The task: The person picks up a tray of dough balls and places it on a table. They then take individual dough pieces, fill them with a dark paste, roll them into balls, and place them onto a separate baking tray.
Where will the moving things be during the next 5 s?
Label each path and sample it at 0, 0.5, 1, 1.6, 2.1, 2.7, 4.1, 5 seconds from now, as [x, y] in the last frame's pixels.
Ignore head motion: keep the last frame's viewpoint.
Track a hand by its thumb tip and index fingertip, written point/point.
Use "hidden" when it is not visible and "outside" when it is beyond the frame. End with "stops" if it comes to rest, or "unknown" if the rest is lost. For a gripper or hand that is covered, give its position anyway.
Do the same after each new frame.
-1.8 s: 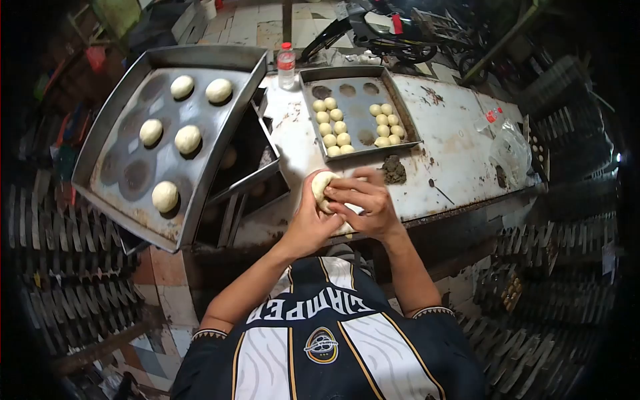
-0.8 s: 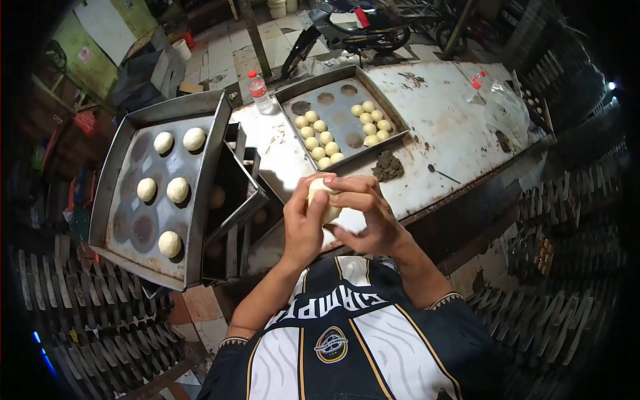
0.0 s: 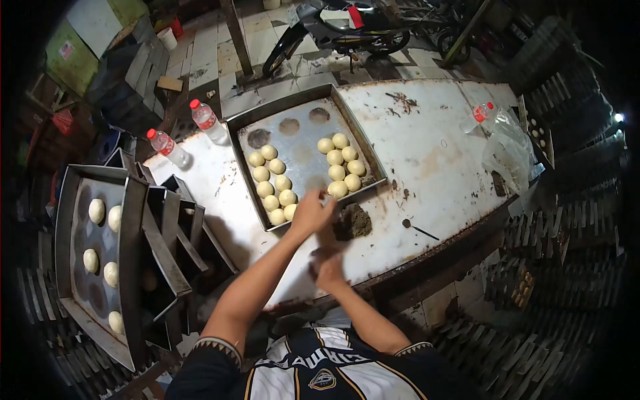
pale dough ball: [321, 283] [347, 266] [248, 273] [95, 307] stops
pale dough ball: [338, 189] [311, 226] [260, 325] [227, 331] [300, 314] [328, 272] [231, 348] hidden
left hand: [334, 197]/[324, 195] [304, 228]/[299, 225] [269, 338]/[260, 320] [230, 340]/[226, 328] [310, 321]/[308, 302] [344, 281]/[338, 267] [218, 359]/[228, 336] [290, 179]/[273, 182]
right hand: [318, 273]/[321, 257] [344, 264]/[345, 259] [226, 285]/[229, 278] [143, 361]/[132, 351] [369, 245]/[375, 234] [382, 223]/[385, 218] [219, 383]/[209, 388] [319, 286]/[316, 278]

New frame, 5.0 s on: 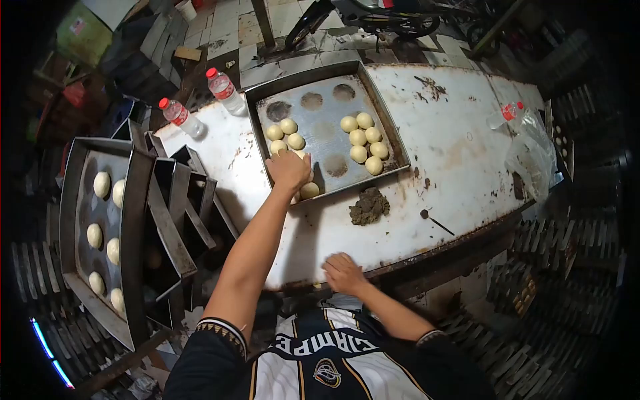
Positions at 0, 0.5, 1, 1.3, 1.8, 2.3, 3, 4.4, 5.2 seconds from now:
pale dough ball: hidden hidden [121, 244] [81, 223] stops
pale dough ball: [298, 156] [307, 231] [245, 316] [242, 321] [274, 317] [321, 269] [324, 249] [236, 351] [330, 275]
left hand: [309, 156]/[291, 158] [313, 240]/[301, 227] [250, 335]/[238, 313] [238, 334]/[239, 322] [274, 331]/[275, 319] [337, 279]/[337, 265] [343, 254]/[342, 243] [207, 377]/[225, 357] [319, 276]/[323, 262]
right hand: [328, 270]/[326, 262] [351, 237]/[354, 231] [108, 285]/[81, 269] [67, 231]/[57, 228] [231, 305]/[227, 299] [384, 216]/[384, 204] [386, 212]/[385, 201] [233, 374]/[235, 357] [336, 284]/[340, 267]

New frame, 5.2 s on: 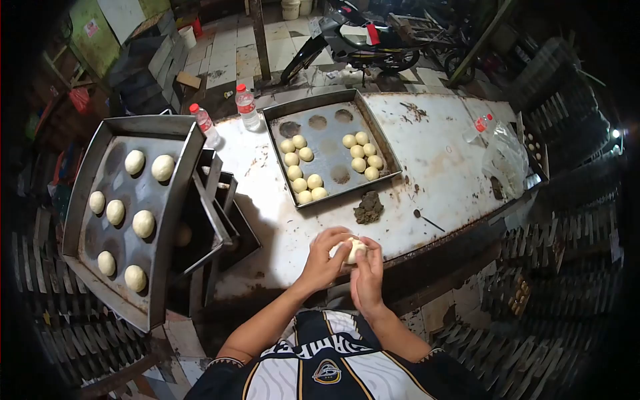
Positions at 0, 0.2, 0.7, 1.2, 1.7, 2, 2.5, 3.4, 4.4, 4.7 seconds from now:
pale dough ball: [351, 251] [362, 255] [284, 258] [178, 253] [91, 238] stops
pale dough ball: [359, 164] [359, 164] [363, 164] [291, 286] [261, 307] [260, 309] [329, 283] [344, 235] [269, 291] [273, 291]
left hand: [346, 244]/[346, 236] [341, 209]/[338, 205] [365, 160]/[356, 158] [288, 286]/[285, 278] [264, 311]/[266, 307] [264, 319]/[260, 306] [340, 292]/[342, 280] [361, 236]/[357, 228] [253, 310]/[262, 284] [268, 307]/[253, 284]
right hand: [360, 251]/[361, 238] [359, 255]/[362, 244] [343, 258]/[341, 251] [364, 235]/[368, 234] [83, 239]/[72, 238] [72, 264]/[47, 244] [371, 227]/[375, 219] [387, 206]/[387, 202] [261, 311]/[275, 287] [277, 335]/[275, 327]

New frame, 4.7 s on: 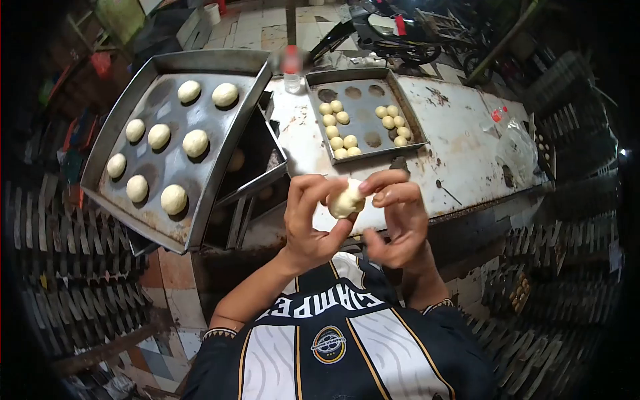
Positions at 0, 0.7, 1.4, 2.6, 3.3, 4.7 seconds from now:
pale dough ball: [346, 199] [387, 215] hidden [157, 89] stops
pale dough ball: [350, 141] [350, 141] [358, 141] [288, 263] [363, 207] [278, 270]
left hand: [347, 209]/[340, 178] [384, 173]/[379, 168] [359, 144]/[358, 135] [295, 265]/[293, 256] [378, 208]/[372, 204] [281, 274]/[280, 266]
right hand: [362, 230]/[376, 204] [385, 209]/[388, 199] [388, 202]/[388, 196] [116, 33]/[109, 21] [404, 177]/[409, 171] [171, 166]/[167, 165]

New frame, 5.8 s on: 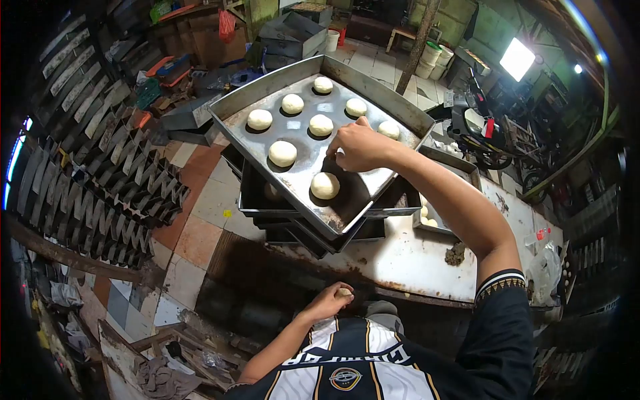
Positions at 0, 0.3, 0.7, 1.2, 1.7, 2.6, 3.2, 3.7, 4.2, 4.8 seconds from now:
pale dough ball: [343, 293] [350, 294] [388, 295] [458, 302] [477, 338] [450, 352] [415, 317] [360, 304] [407, 290] [460, 276]
metal baking tray: hidden hidden hidden hidden hidden [552, 373] [543, 236] [350, 129] [409, 89] [409, 89]
left hand: [353, 296]/[351, 292] [361, 298]/[359, 293] [395, 294]/[394, 291] [467, 298]/[464, 298] [481, 341]/[477, 338] [452, 358]/[448, 352] [422, 321]/[419, 316] [369, 307]/[366, 301] [413, 292]/[409, 283] [466, 278]/[462, 274]
right hand: [346, 161]/[336, 159] [340, 131]/[350, 131] [502, 242]/[494, 238] [491, 339]/[497, 338] outside unknown

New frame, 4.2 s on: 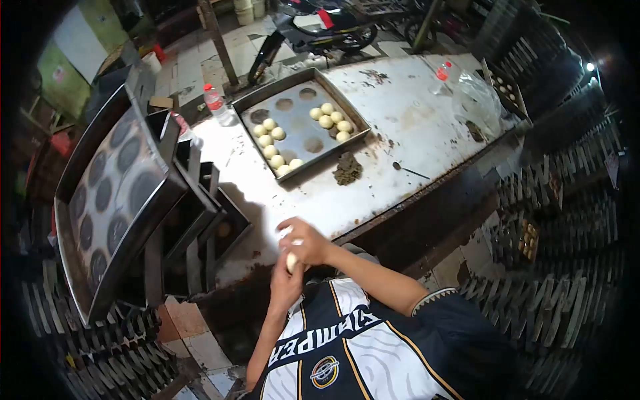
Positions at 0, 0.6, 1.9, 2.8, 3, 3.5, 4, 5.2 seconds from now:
pale dough ball: [292, 262] [354, 187] [215, 237] [243, 225] [253, 224] hidden hidden [86, 243]
pale dough ball: [296, 164] [296, 164] [296, 164] [296, 164] [296, 164] [296, 164] [298, 157] [256, 269]
left hand: [299, 260]/[292, 253] [350, 202]/[345, 200] [249, 231]/[254, 215] [267, 217]/[277, 194] [290, 225]/[290, 210] [310, 174]/[306, 166] [302, 157]/[294, 154] [265, 272]/[260, 261]
right hand: [285, 238]/[280, 226] [359, 171]/[359, 162] [263, 236]/[253, 224] [284, 234]/[277, 220] [292, 224]/[279, 203] [328, 211]/[331, 202] [343, 228]/[340, 224] [81, 223]/[74, 170]

